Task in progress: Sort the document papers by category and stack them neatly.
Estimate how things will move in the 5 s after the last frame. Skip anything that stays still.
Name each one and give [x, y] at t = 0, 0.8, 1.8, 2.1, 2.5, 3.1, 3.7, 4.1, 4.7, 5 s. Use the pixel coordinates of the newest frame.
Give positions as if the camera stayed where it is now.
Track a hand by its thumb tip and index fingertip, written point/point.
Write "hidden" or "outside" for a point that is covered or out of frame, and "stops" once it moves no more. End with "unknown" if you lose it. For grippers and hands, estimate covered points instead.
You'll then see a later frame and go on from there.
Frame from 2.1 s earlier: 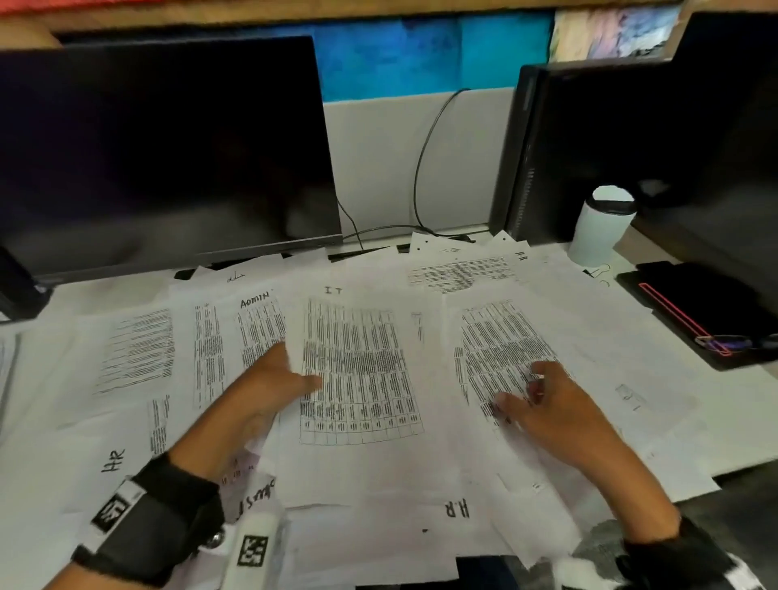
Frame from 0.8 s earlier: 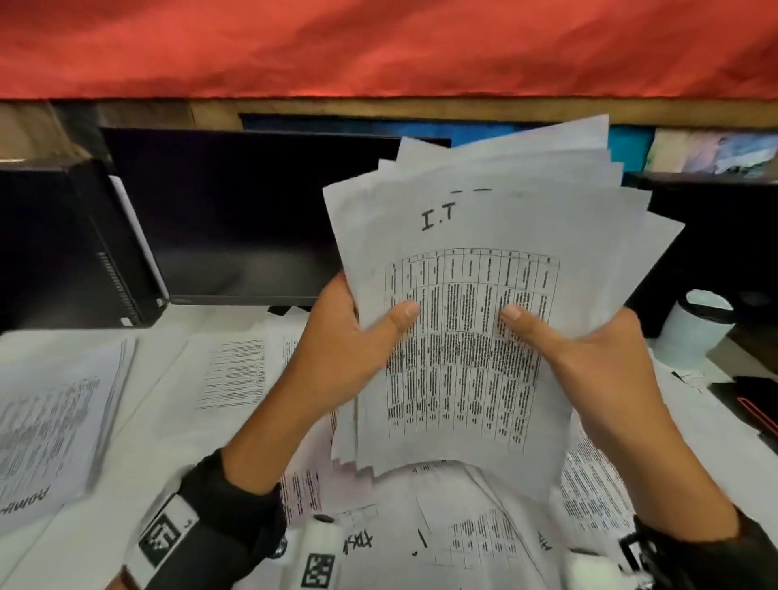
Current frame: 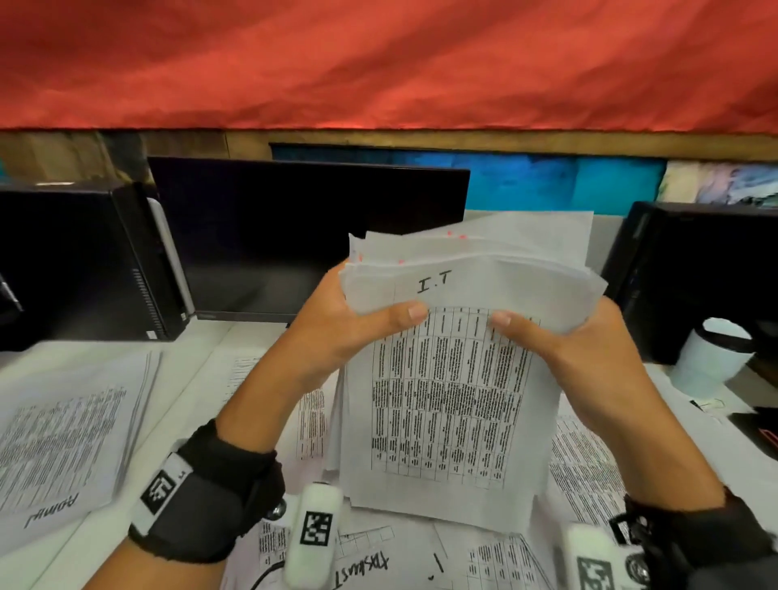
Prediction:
paper stack labeled I.T: [450, 377] [453, 364] [365, 354] [287, 342] [55, 397] [55, 449] [169, 418] stops
paper stack labeled TASKLIST: [586, 462] [586, 462] [586, 462] [586, 462] [586, 462] [586, 462] [586, 462] [647, 504] [650, 486] [624, 483]
left hand: [419, 315]/[414, 272] [419, 357]/[399, 329] [305, 305]/[307, 289] [245, 430]/[245, 404] [22, 471]/[12, 462] [66, 484]/[3, 466] [417, 432]/[384, 406] [546, 483]/[501, 451] [475, 469]/[469, 457] [499, 498]/[485, 480]
right hand: [501, 317]/[519, 275] [502, 335]/[511, 310] [434, 416]/[443, 403] [324, 403]/[337, 386] [149, 485]/[189, 445] [246, 513]/[259, 480] [605, 505]/[625, 499] [634, 519]/[693, 507] [712, 520]/[735, 564] [657, 528]/[698, 505]

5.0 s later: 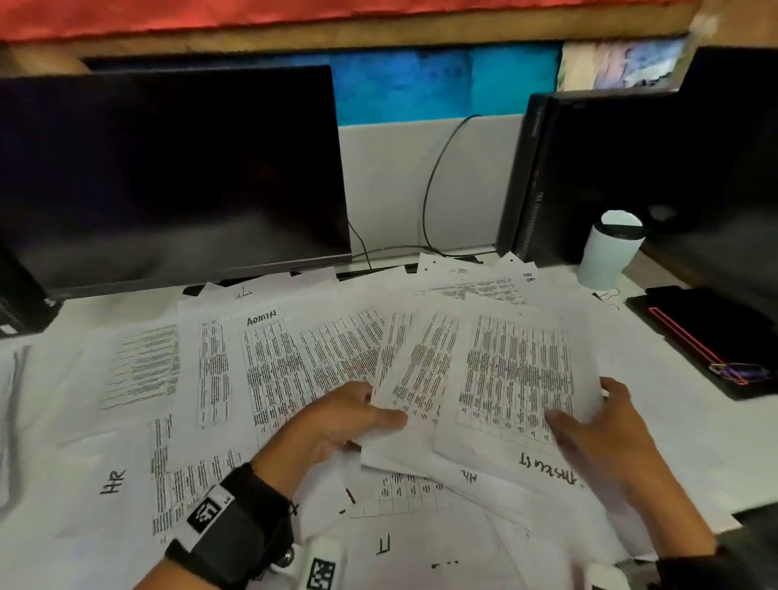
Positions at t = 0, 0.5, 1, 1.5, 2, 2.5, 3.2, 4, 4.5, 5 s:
paper stack labeled TASKLIST: [504, 383] [482, 354] [479, 254] [519, 302] [579, 332] [552, 345] [464, 379] [388, 386] [344, 412] [314, 387]
left hand: [409, 421]/[399, 406] [410, 410]/[406, 364] [450, 315]/[432, 279] [440, 310]/[421, 278] [424, 340]/[390, 320] [440, 342]/[404, 319] [469, 473]/[452, 416] [208, 430]/[178, 410] [208, 450]/[204, 412] [205, 451]/[207, 405]
right hand: [555, 414]/[589, 386] [528, 385]/[564, 364] [524, 279]/[543, 248] [547, 335]/[547, 325] [603, 361]/[599, 367] [591, 365]/[583, 366] [485, 373]/[483, 374] [383, 370]/[397, 342] [358, 369]/[354, 357] [284, 346]/[330, 322]

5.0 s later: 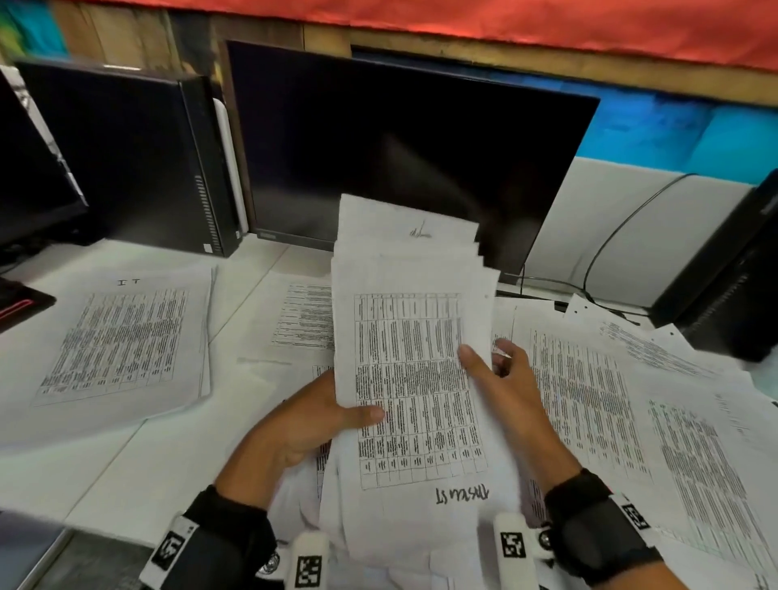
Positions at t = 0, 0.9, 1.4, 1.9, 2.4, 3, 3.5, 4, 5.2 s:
paper stack labeled TASKLIST: [413, 383] [414, 345] [434, 284] [438, 274] [436, 317] [397, 293] [190, 312] [135, 324] [135, 324]
left hand: [383, 418]/[388, 376] [394, 378]/[378, 320] [424, 272]/[423, 232] [423, 211]/[409, 181] [420, 310]/[405, 286] [334, 334]/[329, 319] [93, 323]/[32, 298] [194, 360]/[189, 337] [330, 402]/[345, 352]
right hand: [466, 348]/[497, 336] [472, 343]/[482, 319] [500, 283]/[520, 242] [519, 231]/[534, 213] [484, 315]/[492, 296] [406, 363]/[410, 344] [228, 365]/[214, 349] [198, 368]/[221, 355] [535, 421]/[533, 423]

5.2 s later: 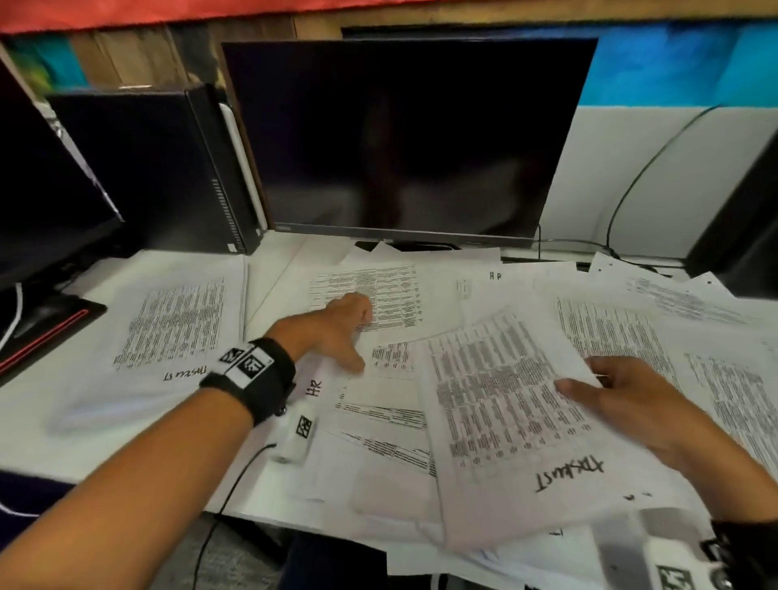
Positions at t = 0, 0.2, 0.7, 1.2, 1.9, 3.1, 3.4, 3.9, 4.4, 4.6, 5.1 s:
stack of printed table sheets: [504, 395] [589, 388] [618, 402] [555, 402] [544, 392] [587, 216] [533, 247] [523, 263] [554, 183] [526, 275] [525, 280]
left hand: [353, 376]/[364, 330] [356, 355]/[370, 328] [488, 322]/[488, 321] [534, 347]/[485, 314] [515, 356]/[510, 334] [507, 205]/[558, 141] [499, 199]/[490, 181] [497, 270]/[450, 255] [530, 194]/[509, 162] [514, 250]/[475, 215] [497, 248]/[487, 223]
right hand: [553, 377]/[553, 379] [645, 392]/[639, 396] [664, 423]/[688, 415] [694, 394]/[675, 394] [611, 412]/[649, 380] [638, 175]/[657, 169] [590, 228]/[599, 207] [550, 303]/[567, 276] [581, 244]/[586, 222] [571, 277]/[583, 247] [575, 313]/[576, 294]

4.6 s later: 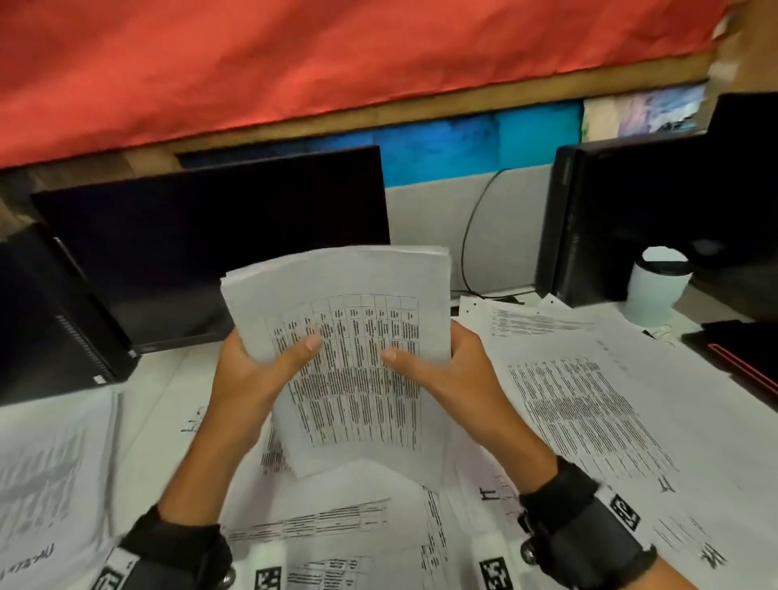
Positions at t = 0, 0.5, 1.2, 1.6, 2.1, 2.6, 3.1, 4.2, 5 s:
stack of printed table sheets: [353, 359] [362, 357] [630, 430] [608, 441] [554, 412] [538, 313] [515, 335] [449, 335] [109, 461]
left hand: [327, 344]/[299, 313] [324, 339]/[316, 315] [507, 447]/[477, 436] [535, 437]/[465, 402] [509, 409]/[492, 386] [510, 326]/[494, 306] [493, 361]/[478, 331] [404, 334]/[389, 313] outside
right hand: [389, 352]/[399, 320] [414, 377]/[411, 359] [671, 436]/[681, 432] [646, 472]/[660, 409] [600, 433]/[613, 396] [593, 302]/[604, 270] [557, 355]/[564, 331] [525, 322]/[546, 250] [144, 509]/[132, 511]

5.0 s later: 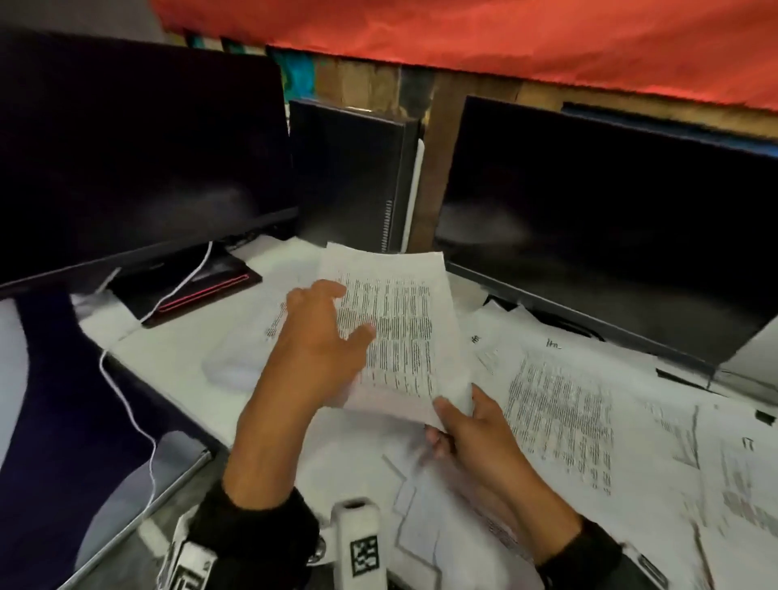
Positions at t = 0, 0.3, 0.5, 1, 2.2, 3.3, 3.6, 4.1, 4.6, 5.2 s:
stack of printed table sheets: [389, 335] [318, 321] [313, 320] [313, 320] hidden hidden hidden hidden hidden hidden
left hand: [372, 320]/[344, 284] [357, 338]/[364, 307] [378, 357]/[371, 329] [505, 455]/[506, 419] outside outside outside outside/[750, 435] outside outside
right hand: [442, 403]/[432, 397] [365, 375]/[359, 375] [361, 390]/[354, 394] [706, 541]/[701, 530] outside outside outside outside outside outside

